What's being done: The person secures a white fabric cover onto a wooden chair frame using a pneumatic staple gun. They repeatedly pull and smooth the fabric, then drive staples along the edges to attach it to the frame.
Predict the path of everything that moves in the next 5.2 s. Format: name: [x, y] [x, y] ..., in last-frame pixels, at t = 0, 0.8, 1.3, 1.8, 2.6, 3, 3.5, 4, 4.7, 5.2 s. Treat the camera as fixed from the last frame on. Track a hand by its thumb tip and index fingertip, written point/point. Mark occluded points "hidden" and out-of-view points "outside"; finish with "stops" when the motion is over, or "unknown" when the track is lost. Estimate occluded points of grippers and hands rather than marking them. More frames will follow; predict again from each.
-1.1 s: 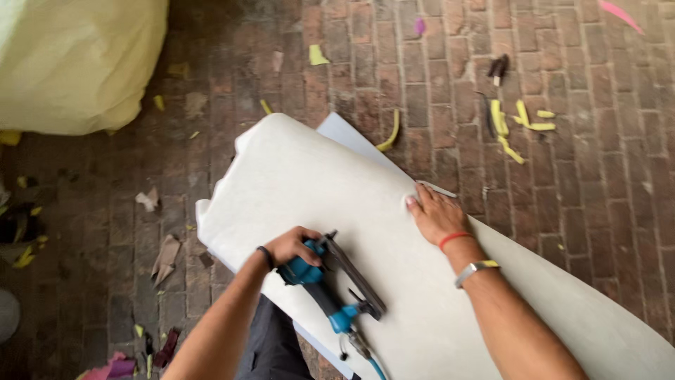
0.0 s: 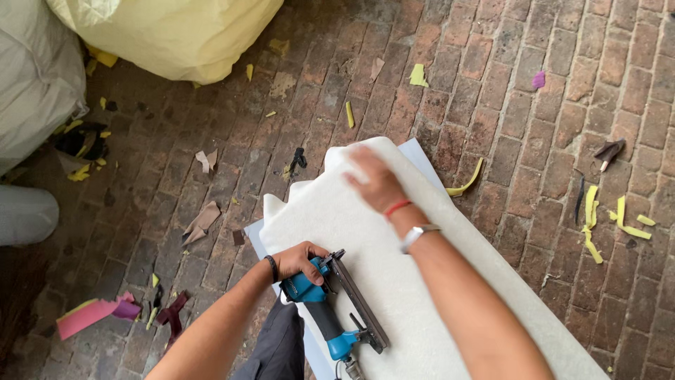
blue and black pneumatic staple gun: [331, 306] [334, 307] [338, 329] outside outside outside outside outside outside hidden
left hand: [318, 286]/[331, 271] [330, 293]/[340, 280] [334, 300]/[343, 288] [368, 378]/[369, 368] outside outside outside outside outside outside
right hand: [350, 174]/[352, 151] [287, 211]/[292, 186] [438, 307]/[443, 298] outside outside outside outside outside outside outside

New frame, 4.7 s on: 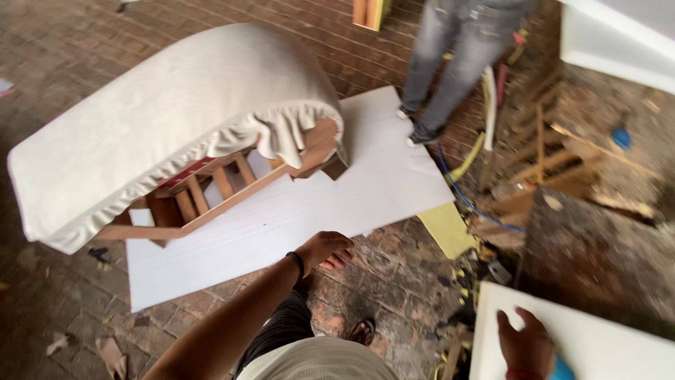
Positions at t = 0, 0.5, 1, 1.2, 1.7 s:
left hand: [347, 240]/[351, 246] [275, 162]/[282, 167] [243, 120]/[232, 105] [232, 101]/[214, 87] [215, 96]/[199, 88]
right hand: [491, 310]/[510, 308] [320, 169]/[328, 158] [287, 120]/[293, 112] [266, 83]/[272, 73] [224, 54]/[226, 50]

